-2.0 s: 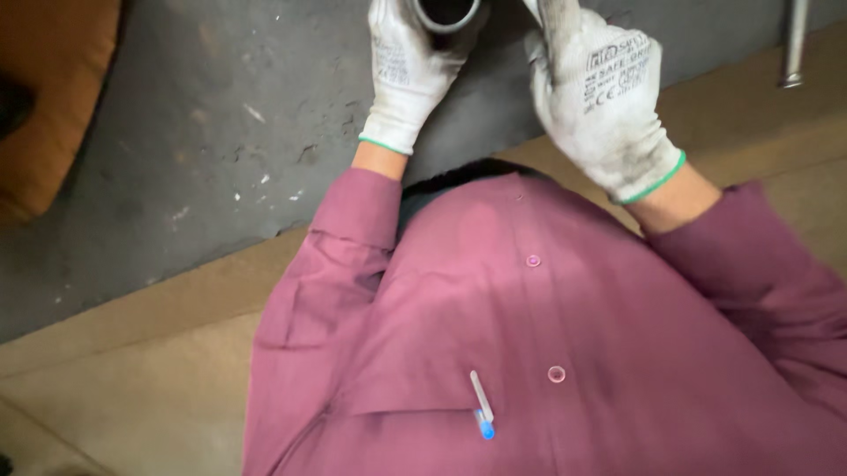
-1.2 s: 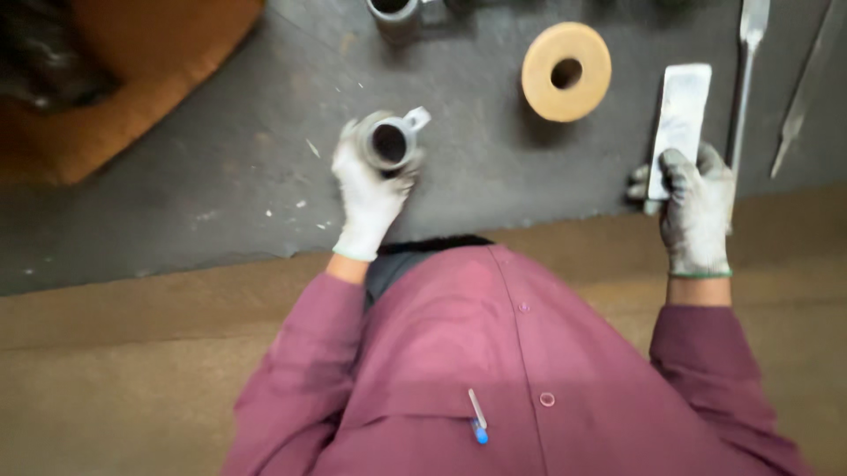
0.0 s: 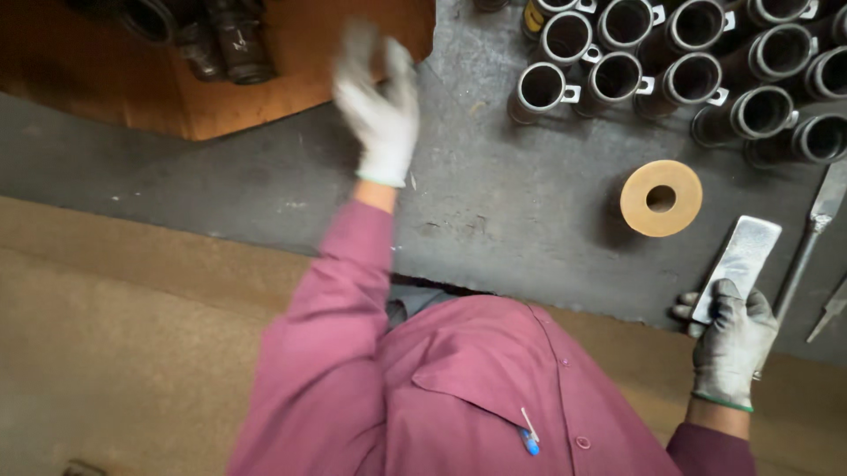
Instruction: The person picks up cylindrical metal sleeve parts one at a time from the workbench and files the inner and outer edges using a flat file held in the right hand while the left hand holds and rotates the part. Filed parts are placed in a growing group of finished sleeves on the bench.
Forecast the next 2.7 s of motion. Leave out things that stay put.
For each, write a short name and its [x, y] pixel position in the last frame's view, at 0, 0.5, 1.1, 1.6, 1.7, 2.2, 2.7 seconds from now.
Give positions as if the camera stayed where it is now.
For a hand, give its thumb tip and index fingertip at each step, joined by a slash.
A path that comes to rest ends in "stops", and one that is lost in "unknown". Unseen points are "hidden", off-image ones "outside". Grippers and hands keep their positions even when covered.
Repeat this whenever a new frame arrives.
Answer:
flat slotted steel bar: [736, 268] [724, 260] [725, 255] [728, 253] [727, 258] [725, 260] [734, 281]
metal sleeve with tab: hidden hidden [446, 199] [471, 175] [467, 171] [480, 202] [540, 187]

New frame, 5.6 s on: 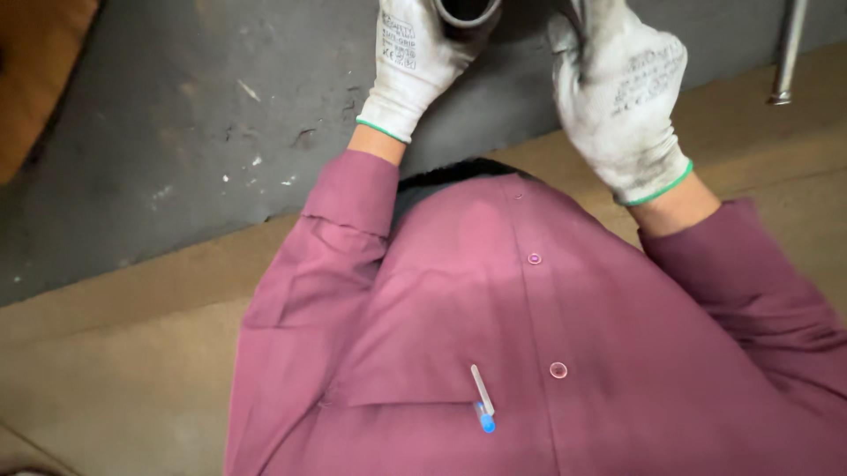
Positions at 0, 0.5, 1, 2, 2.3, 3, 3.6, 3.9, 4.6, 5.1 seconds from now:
flat slotted steel bar: [572, 16] [554, 15] [543, 6] outside outside outside outside outside outside outside
metal sleeve with tab: hidden hidden [463, 5] outside outside outside stops
metal sleeve with tab: hidden hidden hidden hidden hidden outside [37, 39] [255, 51] [289, 81] outside
right hand: [566, 28]/outside [554, 41]/outside [554, 46]/outside outside/[705, 17] outside/[712, 13] outside outside/[710, 6] outside/[703, 17] outside/[697, 16] outside/[695, 13]

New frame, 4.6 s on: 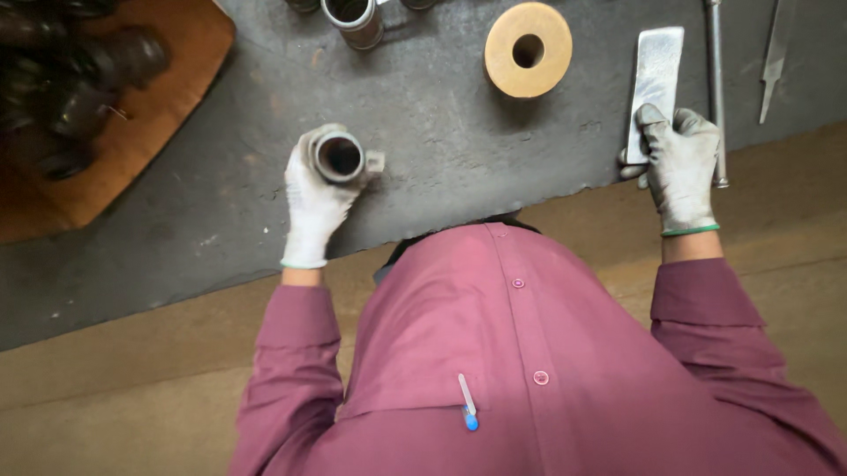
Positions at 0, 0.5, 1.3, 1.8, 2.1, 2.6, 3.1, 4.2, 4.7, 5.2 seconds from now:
flat slotted steel bar: [654, 93] [653, 97] [547, 97] [538, 108] [528, 102] [526, 104] [526, 105] [654, 82] [657, 78] [658, 76]
metal sleeve with tab: [339, 157] [458, 80] [470, 94] [472, 95] [469, 95] [472, 95] [473, 97] [347, 119] [306, 22] [310, 40]
left hand: [371, 171]/[338, 133] [484, 99]/[446, 49] [500, 111]/[463, 63] [501, 111]/[463, 65] [494, 109]/[458, 65] [500, 108]/[459, 64] [497, 107]/[455, 64] [383, 127]/[339, 100] [344, 40]/outside [106, 33]/[13, 40]
right hand: [643, 106]/[646, 128] [643, 115]/[645, 126] [556, 145]/[563, 106] [544, 146]/[558, 107] [536, 149]/[549, 106] [536, 155]/[549, 103] [537, 142]/[543, 98] [655, 96]/[653, 98] [659, 91]/[655, 101] [665, 90]/[660, 99]

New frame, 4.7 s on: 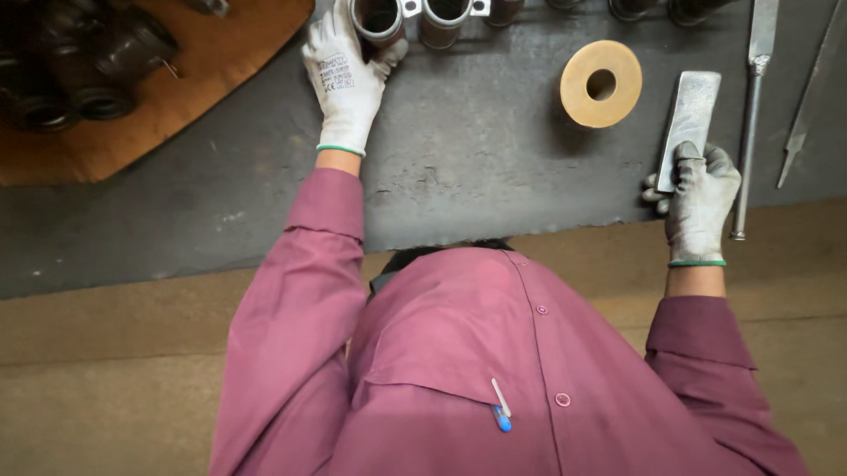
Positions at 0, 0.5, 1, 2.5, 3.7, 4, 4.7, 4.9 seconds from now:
flat slotted steel bar: [688, 130] [685, 129] [688, 131] [657, 197] stops
flat metal file: [811, 90] [811, 90] [811, 90] hidden [621, 240] [613, 250] [606, 251] [612, 222]
metal sleeve with tab: hidden hidden [197, 42] [445, 170] stops
metal sleeve with tab: [503, 9] [503, 9] hidden hidden [552, 195] [559, 199] [560, 202] [555, 193]
left hand: [406, 43]/outside outside [210, 23]/[126, 3] unknown
right hand: [688, 141]/[680, 149] [692, 141]/[685, 148] [694, 138]/[683, 153] [826, 148]/[827, 136] [647, 283]/[632, 240] [632, 288]/[620, 241] [620, 283]/[614, 242] [640, 265]/[624, 228]

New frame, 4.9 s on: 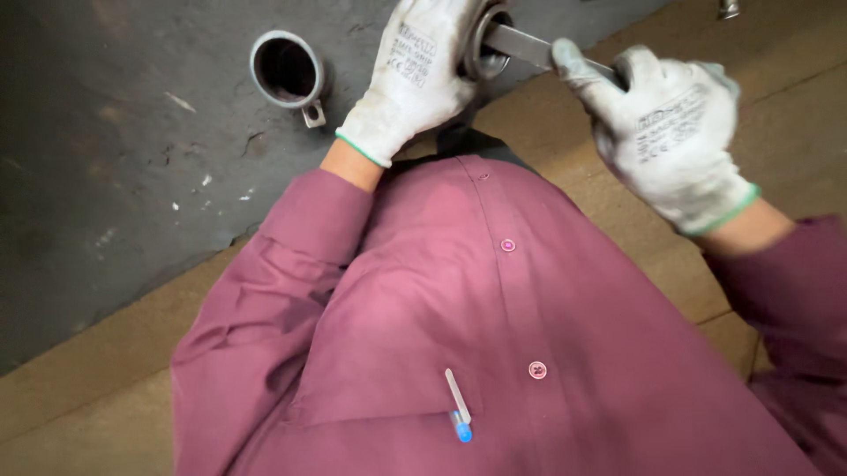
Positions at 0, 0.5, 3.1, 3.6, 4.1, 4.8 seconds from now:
flat metal file: [549, 56] [543, 63] outside stops
metal sleeve with tab: [287, 70] [287, 70] [287, 70] [287, 70] [287, 70] [223, 96]
metal sleeve with tab: [484, 40] [453, 18] hidden hidden hidden hidden
left hand: [490, 67]/[496, 10] [478, 58]/outside unknown
right hand: [606, 101]/[573, 57] [601, 119]/[581, 78] outside outside outside outside

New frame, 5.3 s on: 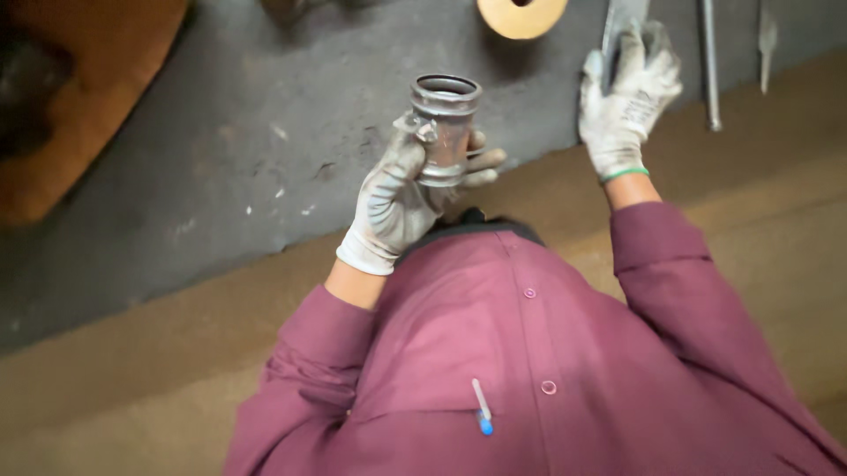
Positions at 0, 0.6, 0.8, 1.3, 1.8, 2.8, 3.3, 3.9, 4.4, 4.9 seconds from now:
flat slotted steel bar: [622, 29] [624, 45] [624, 45] [622, 64] [625, 98] [519, 103] [558, 107] [612, 118] [566, 64] [535, 31]
metal sleeve with tab: [441, 130] [373, 119] [375, 122] [435, 73] [433, 101] [416, 122] [414, 123] [452, 56] [449, 48] [452, 48]
left hand: [417, 151]/[441, 99] [404, 136]/[353, 91] [398, 140]/[360, 90] [456, 99]/[433, 34] [449, 125]/[435, 64] [444, 139]/[422, 89] [441, 137]/[421, 87] [472, 81]/[447, 25] [480, 67]/[458, 5] [481, 65]/[456, 9]
right hand: [592, 65]/[631, 29] [597, 77]/[644, 32] [595, 70]/[640, 21] [591, 85]/[623, 68] [604, 133]/[599, 127] [538, 132]/[539, 96] [562, 122]/[564, 79] [609, 131]/[605, 132] [569, 107]/[578, 81] [546, 75]/[563, 24]

